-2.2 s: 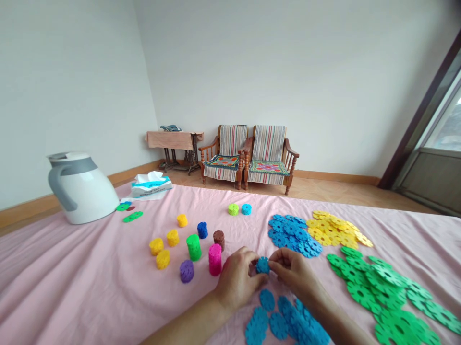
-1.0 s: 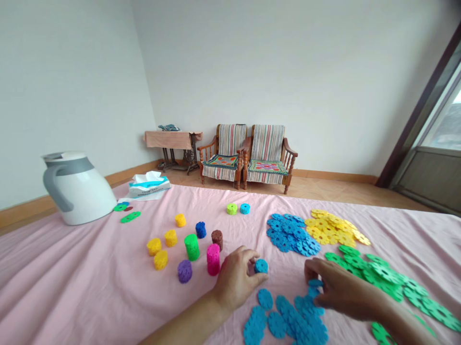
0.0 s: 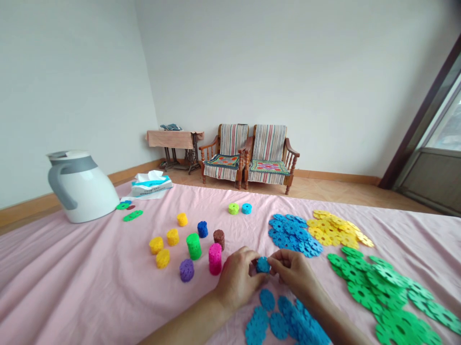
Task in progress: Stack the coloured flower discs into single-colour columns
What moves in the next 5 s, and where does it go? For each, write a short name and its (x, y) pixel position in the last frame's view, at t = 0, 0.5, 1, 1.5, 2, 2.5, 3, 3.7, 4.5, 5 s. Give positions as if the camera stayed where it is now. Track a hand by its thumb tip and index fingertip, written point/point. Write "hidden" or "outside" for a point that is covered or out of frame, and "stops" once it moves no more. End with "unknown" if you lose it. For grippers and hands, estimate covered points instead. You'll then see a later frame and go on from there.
light blue flower disc: hidden (314, 299) (317, 298) (264, 262) hidden hidden hidden hidden hidden hidden
light blue flower disc: (267, 299) (267, 299) (267, 299) (267, 299) (267, 299) (267, 299) (269, 305) (264, 261) hidden hidden
right hand: (267, 259)/(269, 267) (330, 301)/(316, 291) (330, 303)/(320, 298) (267, 257)/(272, 264) (271, 255)/(274, 260) (278, 313)/(265, 298) (280, 308)/(272, 303) (269, 257)/(272, 265) (284, 273)/(275, 277) (284, 276)/(274, 283)

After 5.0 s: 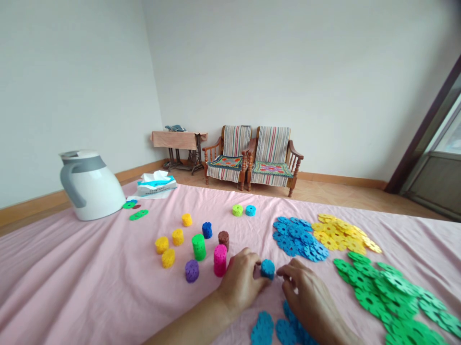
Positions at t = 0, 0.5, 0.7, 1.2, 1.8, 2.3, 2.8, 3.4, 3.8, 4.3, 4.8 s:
light blue flower disc: hidden hidden hidden hidden (286, 327) (276, 267) (267, 263) hidden hidden hidden hidden
light blue flower disc: hidden hidden hidden hidden hidden hidden hidden (300, 314) (275, 264) hidden hidden
left hand: (267, 279)/(263, 273) (263, 279)/(260, 277) (264, 280)/(260, 275) (265, 278)/(261, 275) (275, 281)/(271, 262) (276, 275)/(270, 265) (270, 273)/(270, 266) (276, 277)/(271, 264) (276, 275)/(271, 264) (272, 276)/(271, 265) (271, 281)/(259, 274)
right hand: (290, 279)/(279, 285) (287, 283)/(273, 286) (288, 283)/(273, 284) (288, 280)/(275, 281) outside/(277, 324) (279, 276)/(274, 264) (271, 266)/(269, 256) (312, 328)/(294, 311) (279, 265)/(282, 269) (276, 260)/(277, 261) (287, 276)/(277, 277)

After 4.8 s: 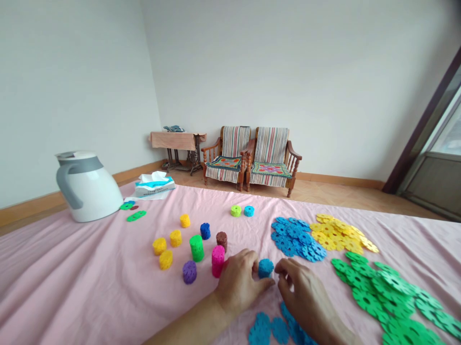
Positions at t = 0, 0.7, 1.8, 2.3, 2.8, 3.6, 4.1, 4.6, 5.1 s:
light blue disc stack: (265, 268) (265, 269) (264, 267) (263, 268) (263, 270) (263, 271) (258, 267) (241, 248) (242, 250)
left hand: (269, 282)/(257, 275) (266, 283)/(259, 275) (264, 279)/(260, 267) (251, 317)/(250, 322) (251, 320)/(250, 326) (251, 321)/(250, 327) (251, 321)/(250, 325) (253, 328)/(248, 324) (252, 328)/(249, 323)
right hand: (285, 276)/(275, 278) (284, 279)/(275, 286) (282, 276)/(272, 272) (276, 280)/(263, 250) (271, 282)/(254, 262) (269, 285)/(256, 265) (265, 273)/(255, 266) (244, 255)/(239, 247) (247, 253)/(239, 237)

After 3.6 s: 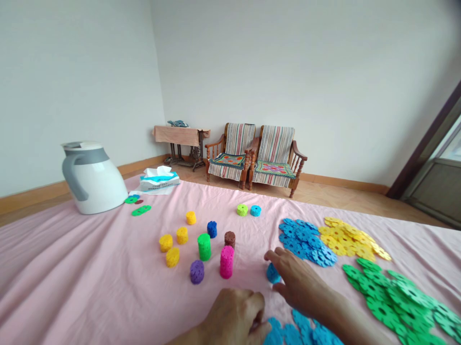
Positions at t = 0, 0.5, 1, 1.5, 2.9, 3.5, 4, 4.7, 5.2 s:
light blue disc stack: (273, 273) (267, 269) (249, 248) stops
small bunch of light blue flower discs: hidden hidden hidden hidden (274, 333) (271, 328) (274, 310) (275, 313) (275, 316)
left hand: (261, 326)/(261, 332) (262, 326)/(260, 329) (264, 333)/(258, 328) (262, 332)/(259, 327) outside/(276, 330) outside/(276, 330) (275, 329)/(278, 303) (272, 338)/(271, 318) (273, 340)/(268, 318)
right hand: (279, 288)/(265, 266) (274, 276)/(264, 267) (253, 256)/(246, 247) (255, 254)/(247, 237) (288, 270)/(284, 265) outside/(310, 309) (313, 302)/(305, 297) (267, 264)/(253, 240) (258, 259)/(243, 249)

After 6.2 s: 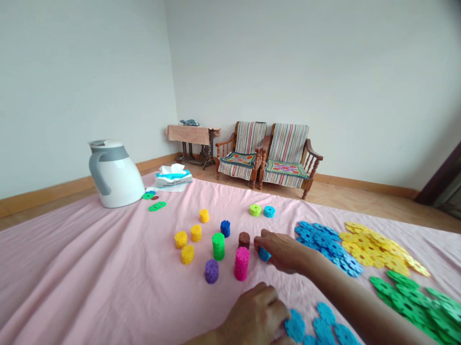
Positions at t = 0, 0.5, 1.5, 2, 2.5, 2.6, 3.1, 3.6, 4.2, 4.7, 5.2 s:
small bunch of light blue flower discs: (295, 325) (294, 324) (302, 334) (302, 334) (302, 334) (302, 334) (302, 334) (302, 334) (302, 334) (300, 327) (298, 321)
left hand: outside/(285, 328) outside/(287, 327) (276, 317)/(264, 256) (279, 304)/(262, 244) (281, 296)/(263, 243) (282, 296)/(264, 243) (280, 297)/(265, 243) (280, 299)/(261, 245) (280, 305)/(269, 249) (291, 309)/(300, 295) outside/(306, 328)
right hand: (273, 260)/(259, 252) (282, 257)/(268, 238) (292, 267)/(279, 241) (289, 276)/(271, 248) (288, 280)/(270, 248) (288, 280)/(270, 248) (287, 276)/(270, 250) (287, 279)/(269, 251) (289, 275)/(272, 253) (284, 278)/(274, 272) (316, 278)/(303, 273)

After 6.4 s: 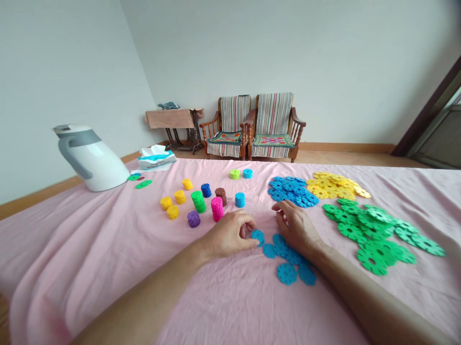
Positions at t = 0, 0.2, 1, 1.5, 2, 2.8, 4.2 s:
small bunch of light blue flower discs: (257, 238) (257, 240) (257, 229) stops
light blue flower disc: (278, 240) (278, 240) (283, 230) (256, 224) hidden hidden hidden
left hand: (258, 244)/(258, 235) (259, 249)/(262, 238) (257, 234)/(258, 229) stops
right hand: (279, 214)/(272, 212) (280, 213)/(273, 211) (287, 234)/(284, 228) (264, 223)/(263, 224) (266, 220)/(265, 222) (277, 238)/(278, 235) (304, 253)/(293, 239)

